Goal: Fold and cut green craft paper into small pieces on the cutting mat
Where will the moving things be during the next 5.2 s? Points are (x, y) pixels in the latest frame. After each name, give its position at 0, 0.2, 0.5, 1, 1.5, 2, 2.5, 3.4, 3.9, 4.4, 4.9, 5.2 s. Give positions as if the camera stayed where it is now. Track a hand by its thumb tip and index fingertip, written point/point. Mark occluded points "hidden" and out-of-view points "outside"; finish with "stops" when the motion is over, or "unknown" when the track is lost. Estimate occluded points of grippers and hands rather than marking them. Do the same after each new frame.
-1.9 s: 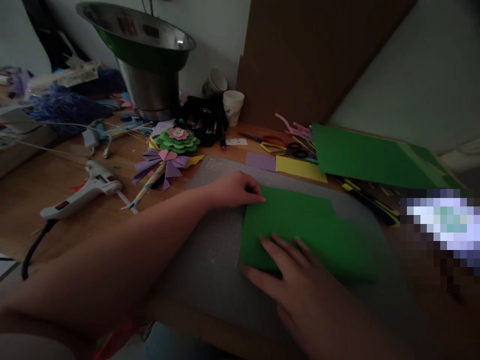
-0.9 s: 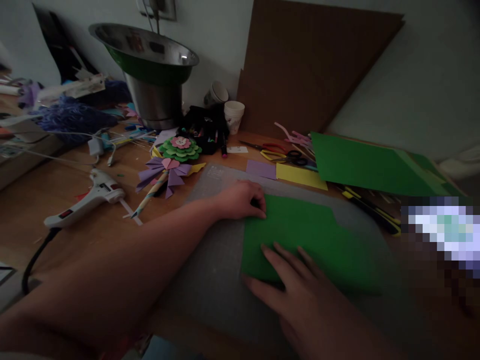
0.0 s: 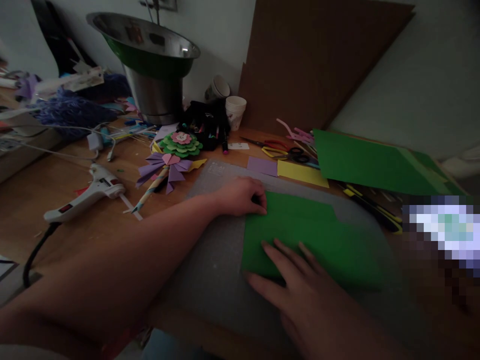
left hand: (265, 213)/(263, 209) (265, 213)/(263, 209) (265, 213)/(264, 209) (266, 214)/(264, 209) (268, 214)/(266, 210) (266, 213)/(265, 210) (265, 213)/(264, 209) (250, 201)/(258, 200) (253, 210)/(261, 200) (250, 199)/(260, 200) (252, 199)/(260, 200) (253, 205)/(260, 200)
right hand: (281, 297)/(248, 278) (281, 298)/(248, 279) (280, 296)/(246, 277) (280, 298)/(247, 278) (276, 297)/(247, 277) (276, 296)/(247, 278) (285, 301)/(245, 280) (275, 272)/(239, 263) (269, 274)/(239, 262) (271, 273)/(238, 263) (270, 274)/(245, 253) (267, 275)/(244, 254)

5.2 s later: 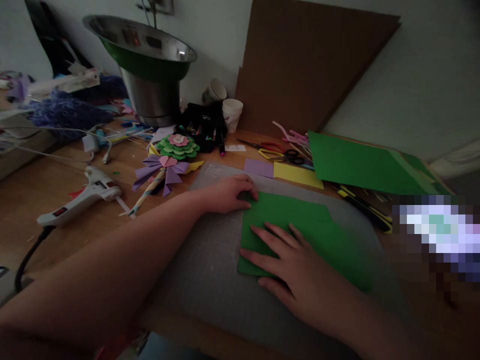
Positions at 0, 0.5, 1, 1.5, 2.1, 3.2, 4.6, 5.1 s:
folded green craft paper sheet: (301, 240) (302, 240) (302, 239) (302, 240) (303, 239) (303, 241) (312, 237) (311, 239)
right hand: (264, 276)/(241, 255) (266, 276)/(242, 255) (265, 275)/(242, 255) (265, 275)/(242, 255) (272, 290)/(244, 279) (260, 274)/(236, 257) unknown

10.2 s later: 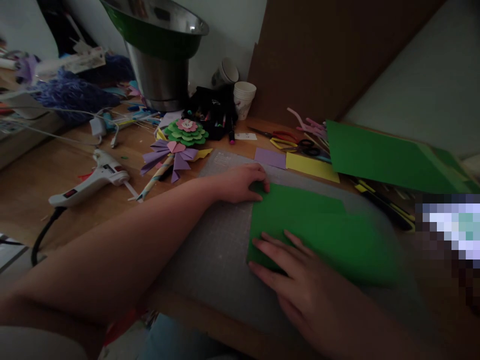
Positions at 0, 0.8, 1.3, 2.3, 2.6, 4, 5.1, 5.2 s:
left hand: (259, 200)/(268, 193) (260, 200)/(268, 193) (259, 200)/(268, 192) (260, 189)/(268, 193) (261, 199)/(268, 193) (258, 203)/(256, 200) (233, 218)/(251, 212) (234, 232)/(262, 221)

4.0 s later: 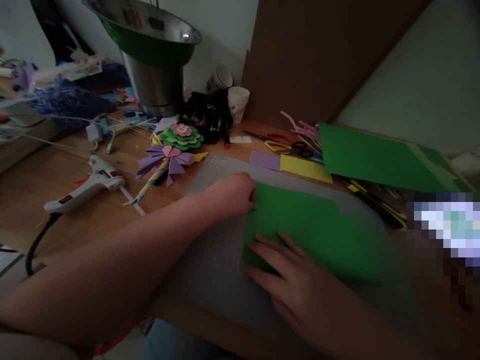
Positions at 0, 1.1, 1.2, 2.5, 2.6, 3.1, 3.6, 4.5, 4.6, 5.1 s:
folded green craft paper sheet: (307, 232) (310, 232) (311, 232) (311, 234) (312, 233) (319, 234) (319, 234) (301, 234) (300, 234) (297, 232)
left hand: (253, 205)/(251, 202) (226, 220)/(245, 214) (228, 235)/(256, 223) (249, 253)/(253, 224) (249, 252)/(253, 224) (249, 252)/(253, 224) (250, 251)/(253, 223) (249, 249)/(252, 223) stops
right hand: (280, 283)/(245, 273) (279, 284)/(244, 272) (279, 284)/(244, 272) (275, 286)/(248, 277) (264, 287)/(248, 276) (278, 283)/(274, 279) (265, 297)/(258, 266) unknown

